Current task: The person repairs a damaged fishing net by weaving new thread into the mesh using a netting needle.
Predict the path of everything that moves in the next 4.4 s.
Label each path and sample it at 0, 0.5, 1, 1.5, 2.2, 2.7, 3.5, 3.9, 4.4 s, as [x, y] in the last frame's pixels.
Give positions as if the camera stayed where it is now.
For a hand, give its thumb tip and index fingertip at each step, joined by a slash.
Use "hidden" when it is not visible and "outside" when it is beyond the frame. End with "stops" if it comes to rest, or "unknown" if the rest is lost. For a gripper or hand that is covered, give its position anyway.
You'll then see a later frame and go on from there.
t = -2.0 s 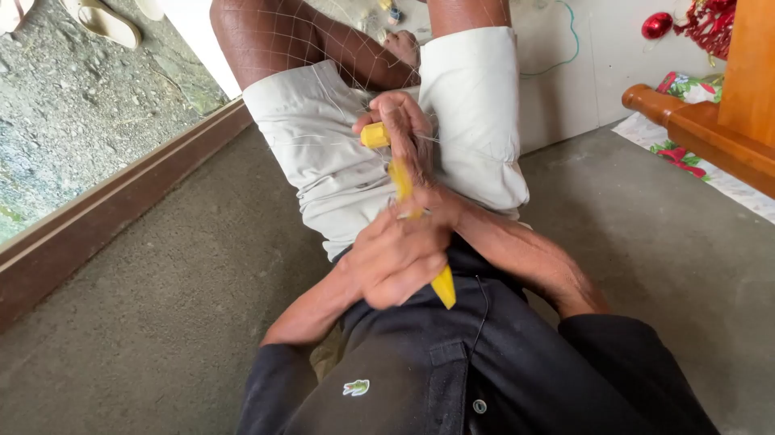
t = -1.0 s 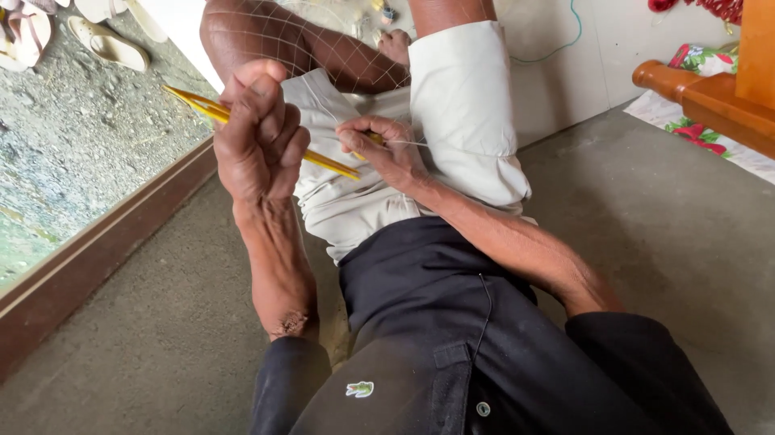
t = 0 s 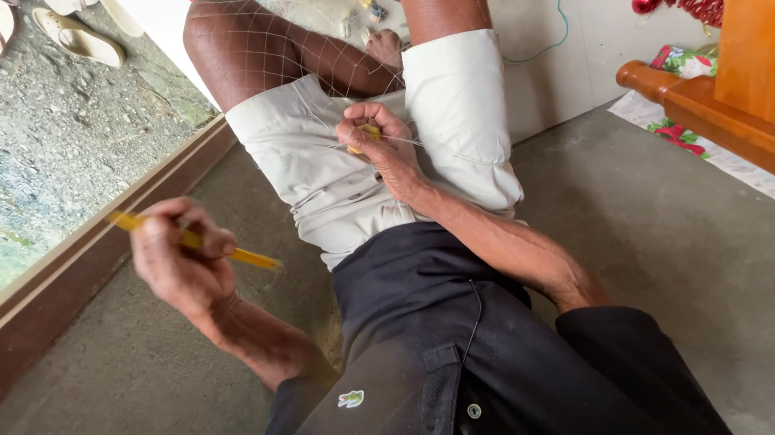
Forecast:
yellow netting needle: [194, 240] [78, 297] [151, 282] [287, 300] [247, 80] [118, 349] [288, 32] [304, 47] [315, 59]
clear fishing net: [317, 63] [317, 60] [320, 72] [321, 59] [326, 64] [297, 70] [337, 84] [332, 83] [348, 89]
left hand: [157, 218]/[177, 209] outside/[13, 322] [120, 257]/[140, 234] [281, 282]/[321, 272] [291, 52]/[295, 53] [130, 310]/[157, 307] [288, 31]/[287, 29] [288, 63]/[326, 47] [336, 77]/[342, 68]
right hand: [347, 139]/[349, 118] [337, 159]/[333, 137] [354, 140]/[352, 128] [330, 160]/[315, 153] [366, 146]/[355, 136] [286, 217]/[264, 199] [403, 74]/[391, 75] [395, 76]/[381, 81] [383, 71]/[370, 77]

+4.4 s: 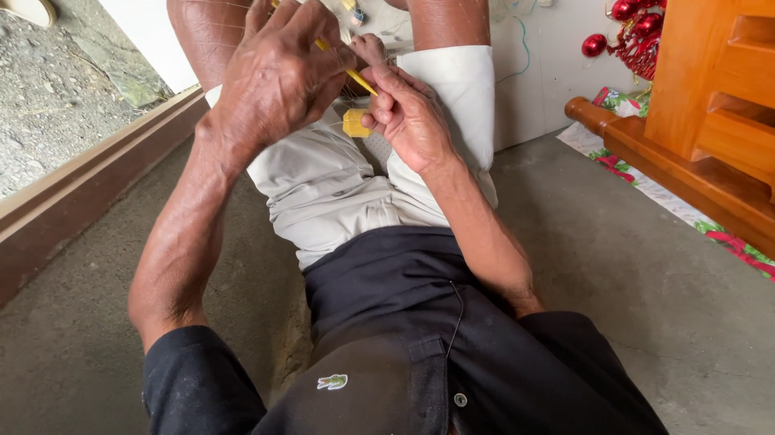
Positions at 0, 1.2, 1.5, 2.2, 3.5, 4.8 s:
yellow netting needle: [325, 47] [337, 31] [315, 20] [281, 156] [261, 125] [298, 181]
clear fishing net: [351, 82] [353, 77] [345, 65] [325, 52] [327, 53] [332, 60]
left hand: [341, 69]/[349, 61] [346, 47]/[348, 43] [326, 35]/[317, 31] [306, 161]/[308, 171] [307, 91]/[305, 85] [298, 186]/[300, 188]
right hand: [384, 71]/[369, 74] [403, 163]/[396, 144] [385, 95]/[374, 76] [342, 103]/[336, 95] [357, 103]/[348, 99] [362, 100]/[351, 98]

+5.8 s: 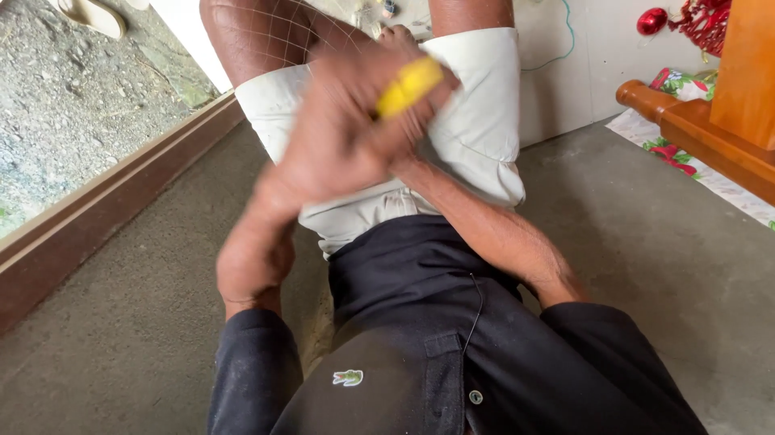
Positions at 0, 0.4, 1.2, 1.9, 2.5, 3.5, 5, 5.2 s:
yellow netting needle: [402, 92] [440, 179] [330, 200] [344, 127] [365, 98] [230, 203] [366, 105] [363, 84]
clear fishing net: [297, 39] [316, 49] [332, 38] [247, 46] [284, 40] [309, 41] [291, 43] [311, 32]
left hand: [447, 101]/[453, 104] [464, 177]/[471, 166] [330, 171]/[354, 161] [344, 88]/[341, 94] [359, 65]/[344, 47] [194, 200]/[192, 187] [369, 87]/[365, 101] [368, 68]/[362, 79]
right hand: [350, 97]/[345, 88] [365, 81]/[356, 68] [399, 88]/[380, 81] [410, 82]/[397, 75] [421, 95]/[408, 89] [383, 101]/[362, 85] [378, 141]/[366, 126] [381, 113]/[367, 96]

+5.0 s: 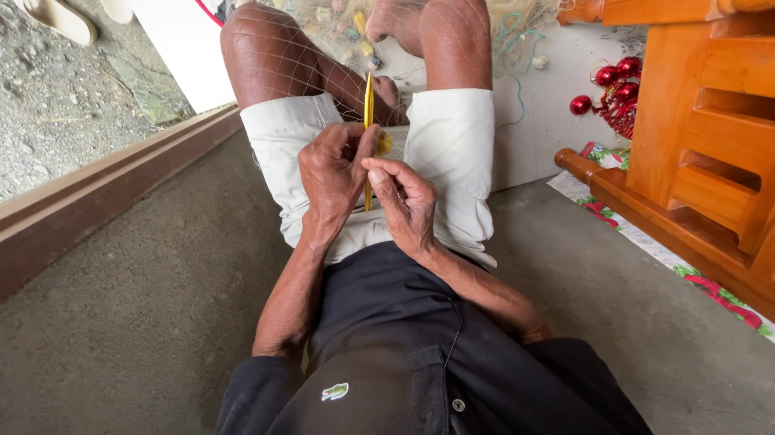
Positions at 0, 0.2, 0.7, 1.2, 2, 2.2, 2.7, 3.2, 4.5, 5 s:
yellow netting needle: [368, 141] [369, 123] [372, 83] [365, 79] [291, 39] [261, 61] [297, 137] [241, 133] [388, 241] [398, 251]
yellow net float: [381, 143] [381, 143] [381, 143] [381, 143] [381, 143] [375, 138] [376, 163] [374, 164] stops
clear fishing net: [321, 79] [340, 73] [340, 73] [340, 73] [340, 73] [344, 73] [354, 75] [356, 77] [353, 81] [363, 75]
left hand: [373, 126]/[367, 137] [375, 110]/[367, 118] [375, 98]/[366, 95] [365, 54]/[359, 56] outside [272, 45]/[269, 24] [328, 152]/[327, 152] [266, 113]/[271, 119] [404, 232]/[413, 223] [427, 240]/[429, 232]
right hand: [376, 173]/[365, 159] [383, 149]/[370, 133] [427, 77]/[400, 48] [423, 133]/[415, 106] [398, 183]/[396, 170] [396, 126]/[391, 106] [371, 134]/[370, 113] [358, 133]/[359, 123] [361, 134]/[364, 125] [352, 139]/[358, 131]

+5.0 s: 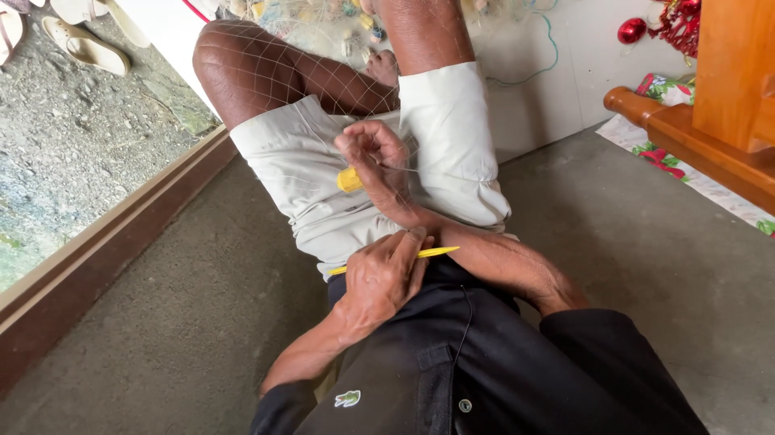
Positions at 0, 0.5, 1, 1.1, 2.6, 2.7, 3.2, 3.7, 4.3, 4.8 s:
yellow netting needle: [394, 260] [405, 253] [389, 236] [359, 180] [322, 125] [317, 124] [416, 82] [194, 38] [350, 246] [379, 229]
yellow net float: [351, 179] [350, 180] [350, 178] hidden [359, 168] [361, 166] [356, 167] [352, 168] [347, 176] [351, 140]
clear fishing net: [315, 85] [309, 92] [307, 92] [307, 92] [279, 84] [275, 82] [277, 83] [314, 83] [308, 86] [305, 86]
left hand: [423, 244]/[425, 234] [433, 236]/[433, 239] [420, 229]/[417, 235] [372, 183]/[362, 170] [360, 127]/[371, 110] [365, 126]/[372, 115] [415, 92]/[424, 77] [138, 67]/[138, 65] [390, 253]/[397, 246] [404, 214]/[408, 200]
right hand: [340, 144]/[347, 132] [346, 139]/[347, 144] [349, 136]/[349, 138] [351, 130]/[347, 135] [371, 126]/[358, 122] [371, 126]/[362, 126] [346, 149]/[352, 113] [336, 151]/[349, 117] [338, 147]/[346, 129] [349, 146]/[359, 125]

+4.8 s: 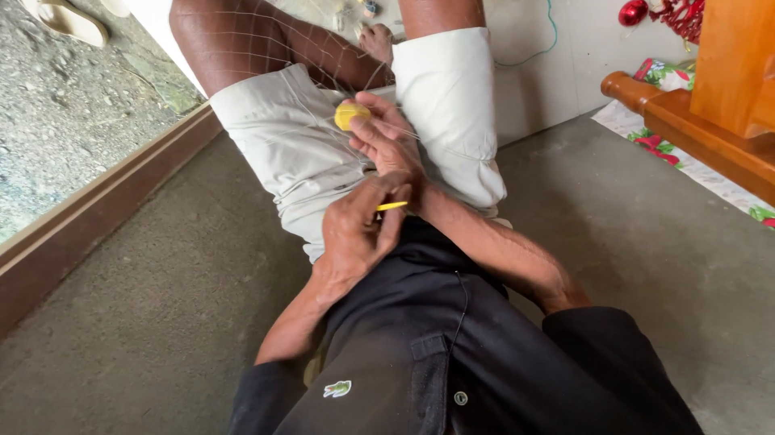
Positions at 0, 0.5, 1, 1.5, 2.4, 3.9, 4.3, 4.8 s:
yellow netting needle: [381, 208] [363, 179] [350, 166] [373, 143] [183, 232] [345, 106] [350, 92] [346, 70]
left hand: [408, 193]/[413, 179] [372, 184]/[379, 153] [364, 139]/[356, 134] [371, 128]/[362, 127] [168, 223]/[149, 211] [355, 104]/[345, 113] [354, 98]/[345, 99] [361, 78]/[349, 75]
right hand: [349, 123]/[359, 102] [416, 121]/[393, 121] [417, 117]/[400, 112] [423, 114]/[407, 106] [367, 164]/[349, 142] [360, 145]/[358, 142] [374, 40]/[373, 39] [365, 63]/[362, 57]

